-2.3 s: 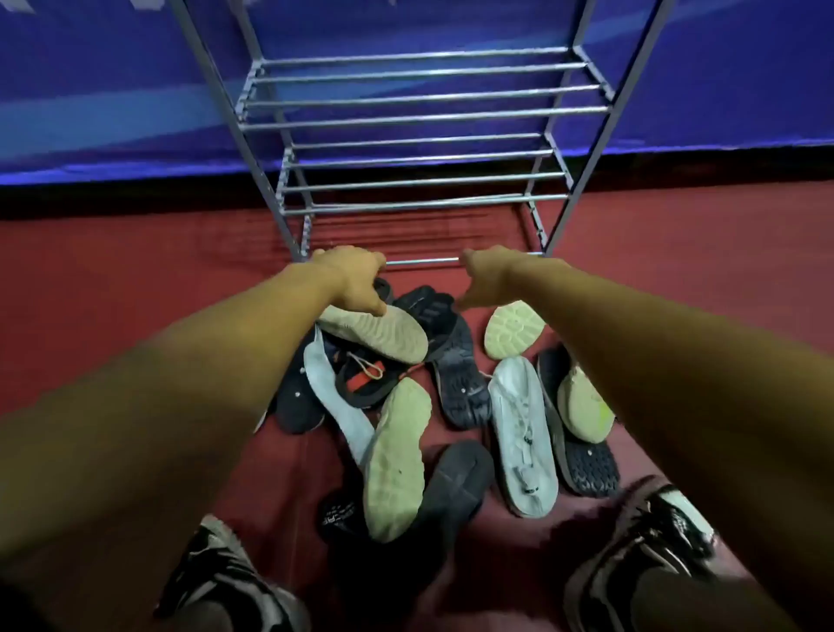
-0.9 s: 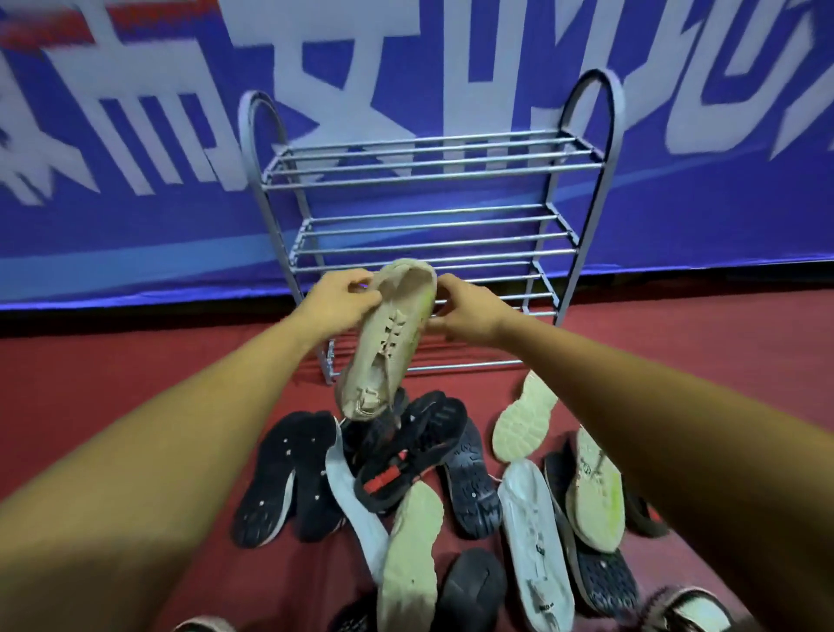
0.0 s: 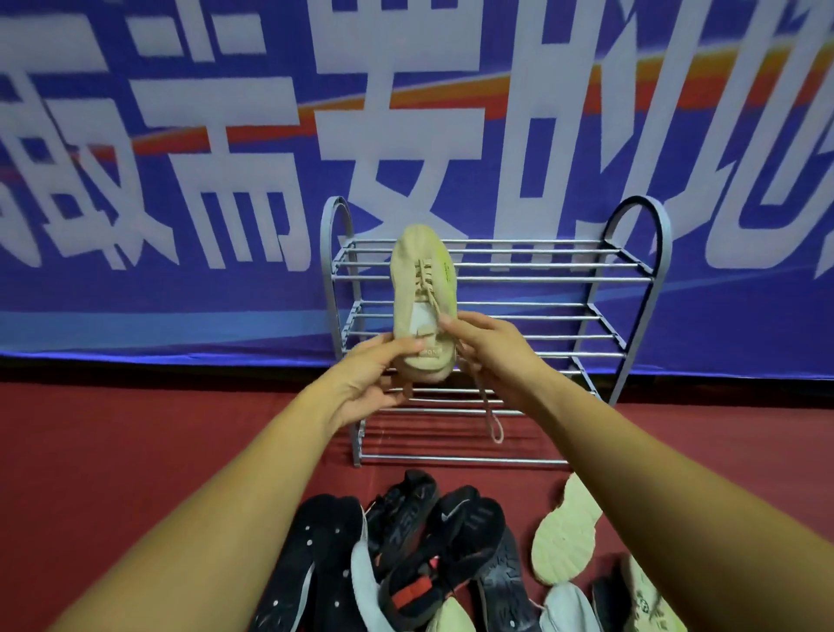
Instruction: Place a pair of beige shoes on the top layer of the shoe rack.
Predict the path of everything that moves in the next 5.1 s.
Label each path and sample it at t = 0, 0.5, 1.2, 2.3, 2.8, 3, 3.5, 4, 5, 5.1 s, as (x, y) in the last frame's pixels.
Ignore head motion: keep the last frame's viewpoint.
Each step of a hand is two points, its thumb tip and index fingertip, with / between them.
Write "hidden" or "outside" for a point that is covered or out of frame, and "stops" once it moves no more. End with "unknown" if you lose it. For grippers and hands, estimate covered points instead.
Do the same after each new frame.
beige sneaker with loose lace: (424, 302) (381, 259) (369, 259) stops
beige sneaker with round tongue logo: (650, 602) (650, 602) (650, 602) (650, 602) (650, 602) (661, 624) (655, 617) (579, 526) (478, 317) (469, 301)
left hand: (429, 349)/(425, 343) (384, 279)/(381, 286) (368, 268)/(359, 262) (450, 413)/(436, 411) (576, 577)/(563, 564) (619, 617)/(605, 606) outside (545, 535)/(557, 526) (472, 360)/(469, 362) (466, 347)/(459, 351)
right hand: (441, 320)/(433, 323) (395, 278)/(396, 282) (385, 264)/(392, 273) (498, 418)/(501, 413) (613, 582)/(625, 595) (635, 620)/(660, 621) outside (591, 548)/(607, 551) (505, 344)/(501, 343) (496, 325)/(493, 327)

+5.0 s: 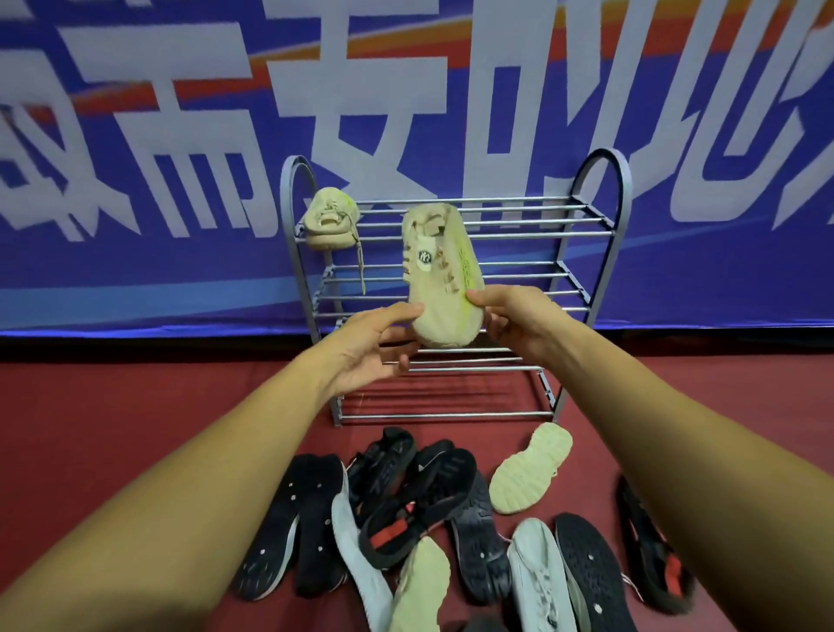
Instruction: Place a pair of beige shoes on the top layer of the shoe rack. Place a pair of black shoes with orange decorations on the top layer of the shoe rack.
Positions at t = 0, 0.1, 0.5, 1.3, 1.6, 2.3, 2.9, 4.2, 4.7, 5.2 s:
beige sneaker with round tongue logo: (440, 274) (432, 259) (391, 236) (384, 217) stops
black sneaker with orange tabs: (417, 506) (417, 506) (417, 506) (417, 506) (417, 506) (417, 506) (419, 500) (448, 367) (459, 254) (443, 227)
left hand: (428, 313)/(427, 316) (424, 302)/(418, 306) (388, 270)/(384, 269) (378, 238)/(374, 240) (387, 256)/(386, 262) (405, 425)/(399, 427) (399, 496)/(392, 495) (404, 413)/(419, 394) (433, 302)/(433, 282) (440, 260)/(428, 253)
right hand: (464, 298)/(461, 298) (455, 280)/(453, 283) (403, 263)/(411, 258) (396, 232)/(408, 233) (407, 251)/(419, 252) (428, 436)/(441, 446) (405, 513)/(422, 520) (462, 387)/(467, 378) (471, 285)/(487, 277) (461, 256)/(462, 261)

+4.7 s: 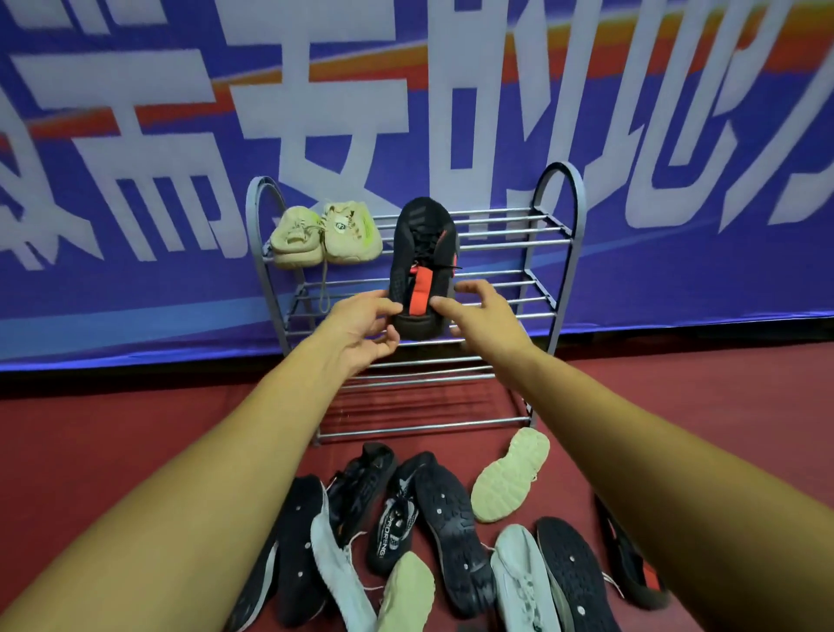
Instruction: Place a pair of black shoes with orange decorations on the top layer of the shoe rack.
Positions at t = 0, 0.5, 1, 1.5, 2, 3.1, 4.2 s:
black sneaker with orange tabs: (422, 267) (408, 243) (403, 232) stops
black sneaker with orange tabs: (632, 558) hidden hidden hidden hidden (645, 499) (633, 465)
left hand: (400, 315)/(398, 295) (406, 274)/(395, 267) (404, 252)/(394, 256) (400, 253)/(392, 252) (406, 274)/(400, 273) (585, 491)/(576, 489) (599, 497)/(595, 491)
right hand: (435, 296)/(451, 288) (426, 269)/(428, 273) (424, 242)/(428, 248) (423, 238)/(432, 239) (431, 266)/(440, 270) (605, 505)/(627, 517) (621, 497)/(633, 491)

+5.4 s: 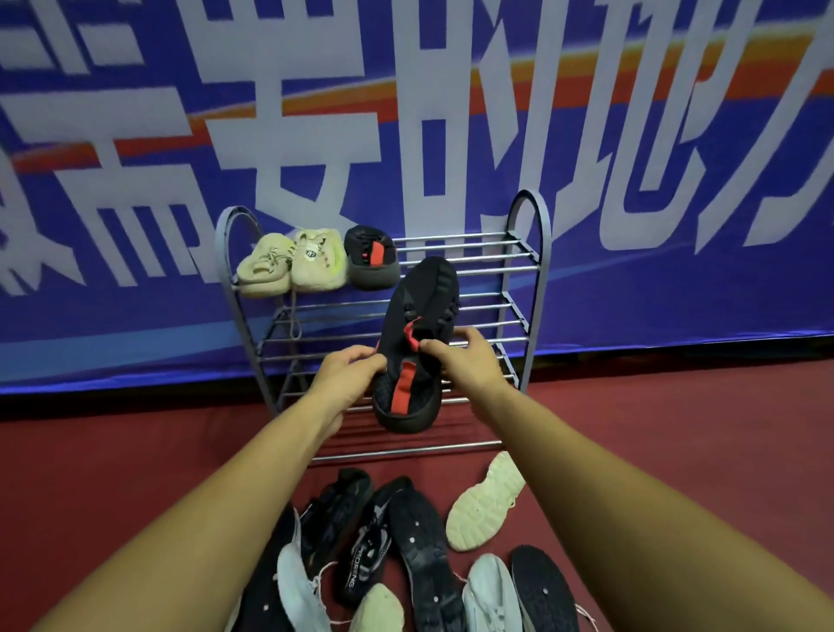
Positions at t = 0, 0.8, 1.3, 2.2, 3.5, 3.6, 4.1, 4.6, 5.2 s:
black sneaker with orange tabs: (416, 344) (426, 310) (419, 324) (437, 303) (419, 256) (423, 260) (430, 253) (424, 250) (423, 250)
left hand: (381, 366)/(389, 363) (392, 349)/(387, 350) (359, 320)/(368, 337) (365, 323)/(369, 332) (420, 279)/(419, 269) (415, 276)/(420, 269) (416, 273)/(419, 275) (429, 272)/(427, 275) (422, 273)/(421, 281)
right hand: (419, 343)/(437, 340) (432, 324)/(440, 327) (448, 322)/(446, 330) (480, 280)/(468, 300) (459, 305)/(452, 297) (448, 305)/(444, 300) (454, 296)/(449, 298) (440, 279)/(434, 281) (438, 266)/(427, 284)

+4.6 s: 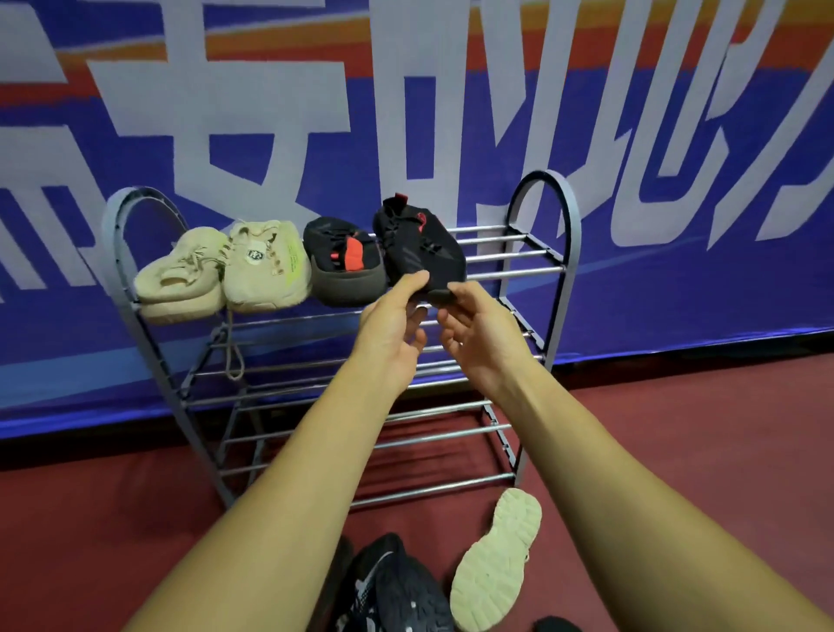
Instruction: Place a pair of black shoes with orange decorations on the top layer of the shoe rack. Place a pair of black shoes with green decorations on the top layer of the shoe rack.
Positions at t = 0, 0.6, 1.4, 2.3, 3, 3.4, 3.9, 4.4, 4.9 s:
black sneaker with green marks: (410, 597) (410, 597) (410, 597) outside (411, 515) (450, 431) (505, 426) (539, 329) (515, 268)
left hand: (433, 280)/(428, 284) (420, 281)/(416, 291) (405, 596)/(396, 606) outside (407, 587)/(400, 552) (411, 501)/(406, 462) (450, 429)/(445, 397) (522, 359)/(521, 365) (511, 283)/(502, 289)
right hand: (447, 290)/(438, 292) (442, 271)/(424, 296) (423, 582)/(448, 601) outside (448, 542)/(448, 550) (463, 444)/(464, 461) (537, 417)/(517, 417) (574, 329)/(562, 333) (553, 308)/(560, 320)

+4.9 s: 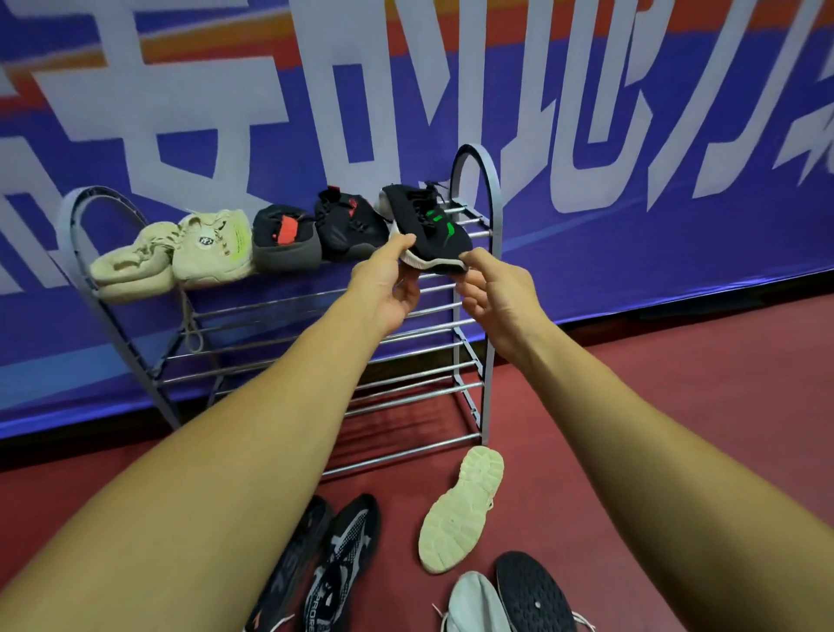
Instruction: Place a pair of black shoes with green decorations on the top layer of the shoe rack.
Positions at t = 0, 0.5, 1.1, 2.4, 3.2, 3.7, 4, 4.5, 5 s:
black sneaker with white sole edge: (160, 629) (160, 629) (160, 629) (160, 629) (160, 629) outside outside outside (166, 604)
left hand: (421, 241)/(415, 248) (431, 234)/(428, 245) (423, 256)/(426, 269) (218, 536)/(214, 542) outside/(160, 625) outside outside outside/(101, 621) (237, 558)/(212, 527)
right hand: (458, 260)/(464, 270) (455, 241)/(460, 250) (456, 246)/(437, 267) (257, 530)/(267, 539) (210, 594)/(230, 598) (215, 589)/(235, 597) (223, 583)/(239, 589) (265, 571)/(282, 579) (312, 539)/(321, 546)

